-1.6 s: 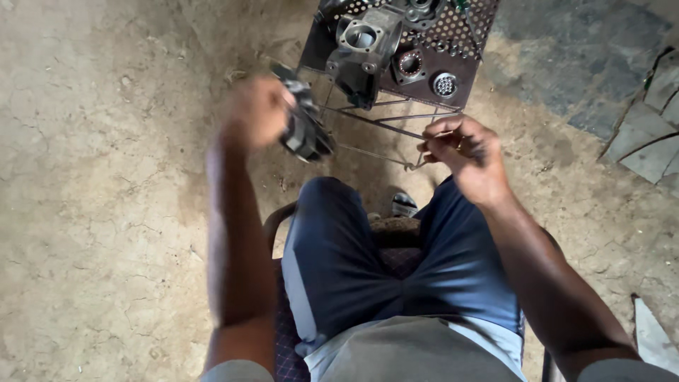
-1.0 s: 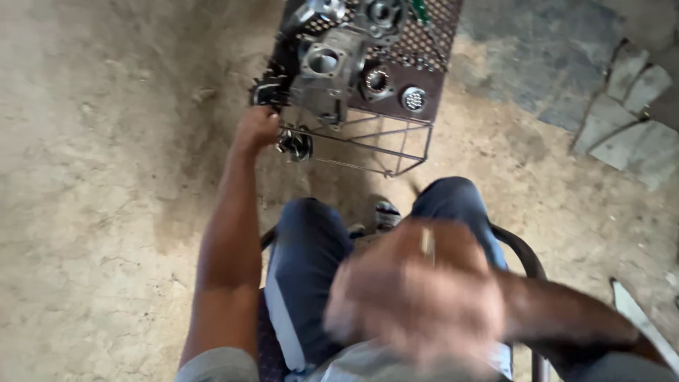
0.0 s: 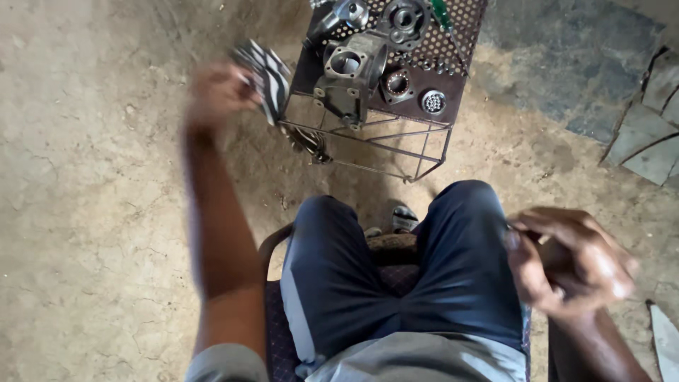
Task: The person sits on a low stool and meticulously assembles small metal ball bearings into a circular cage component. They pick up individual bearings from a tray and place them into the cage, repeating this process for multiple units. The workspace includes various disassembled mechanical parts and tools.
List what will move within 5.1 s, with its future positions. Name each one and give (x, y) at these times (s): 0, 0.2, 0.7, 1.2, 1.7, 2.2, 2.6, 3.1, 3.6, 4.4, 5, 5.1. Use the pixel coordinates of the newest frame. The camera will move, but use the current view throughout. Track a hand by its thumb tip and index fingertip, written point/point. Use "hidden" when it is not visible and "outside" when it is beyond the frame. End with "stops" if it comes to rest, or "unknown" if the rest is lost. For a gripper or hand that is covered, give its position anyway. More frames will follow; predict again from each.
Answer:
circular bearing cage: hidden hidden hidden hidden hidden hidden (318, 95) (363, 146) (373, 134) (371, 136) (374, 130) (375, 131)
black cloth with white stripes: (274, 98) (245, 80) (280, 100) (285, 124) (290, 121) (287, 104) (274, 108) stops
left hand: (246, 87)/(251, 82) (146, 30)/(156, 15) (228, 75)/(241, 71) (281, 105)/(290, 110) (289, 105)/(294, 112) (303, 123)/(303, 122) (313, 99)/(319, 92) (371, 149)/(371, 142) (371, 147)/(374, 138) stops
right hand: (521, 222)/(533, 213) (497, 195)/(502, 192) (476, 183)/(479, 169) (466, 185)/(469, 174) (471, 192)/(467, 181) (468, 190)/(466, 178) (471, 141)/(469, 131) (422, 95)/(424, 86) (420, 98)/(423, 91) stops

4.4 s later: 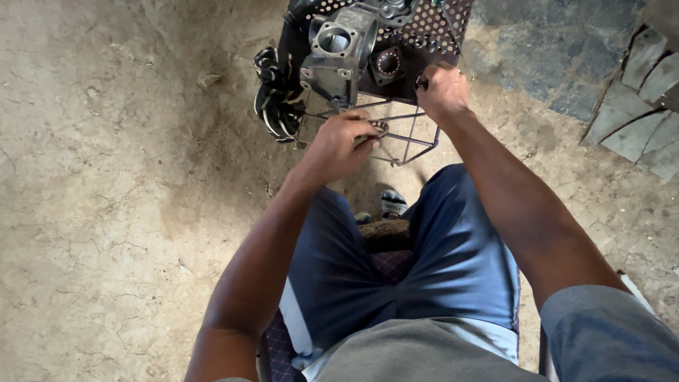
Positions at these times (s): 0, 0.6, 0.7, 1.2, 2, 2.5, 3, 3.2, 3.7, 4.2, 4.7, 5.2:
circular bearing cage: (377, 128) (380, 122) (380, 122) (379, 122) (387, 124) (390, 136) (389, 132) (389, 133) (393, 141) (395, 145) (390, 125) (389, 125)
left hand: (376, 143)/(377, 134) (380, 143)/(380, 129) (381, 143)/(380, 130) (380, 143)/(379, 131) (386, 148)/(388, 119) (398, 161)/(397, 113) (396, 155)/(393, 107) (397, 155)/(393, 108) (399, 159)/(400, 117) (401, 163)/(406, 126) (400, 151)/(393, 103) (399, 150)/(392, 100)
right hand: (422, 88)/(425, 78) (425, 86)/(425, 78) (424, 88)/(427, 77) (424, 88)/(431, 73) (420, 136)/(409, 133) (410, 137)/(399, 132) (417, 125)/(410, 122) (413, 129)/(408, 123) (402, 140)/(403, 131) (405, 137)/(405, 129) (401, 159)/(396, 159) (416, 133)/(413, 120)

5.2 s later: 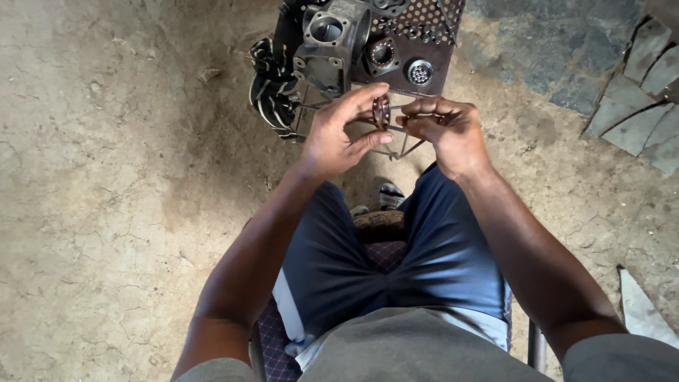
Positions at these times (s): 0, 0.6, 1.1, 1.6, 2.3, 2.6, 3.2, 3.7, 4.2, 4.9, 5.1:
circular bearing cage: (381, 112) (389, 124) (392, 127) (391, 129) (390, 126) (392, 130) (387, 113) (385, 113) stops
left hand: (392, 138)/(384, 87) (396, 149)/(394, 100) (397, 151)/(399, 102) (398, 154)/(398, 105) (398, 149)/(398, 100) (398, 154)/(400, 106) (397, 139)/(390, 88) (393, 140)/(388, 88) stops
right hand: (410, 123)/(407, 109) (404, 123)/(406, 113) (408, 120)/(411, 108) (406, 121)/(411, 110) (405, 125)/(407, 108) (402, 126)/(409, 104) (458, 85)/(458, 79) (420, 77)/(421, 65) stops

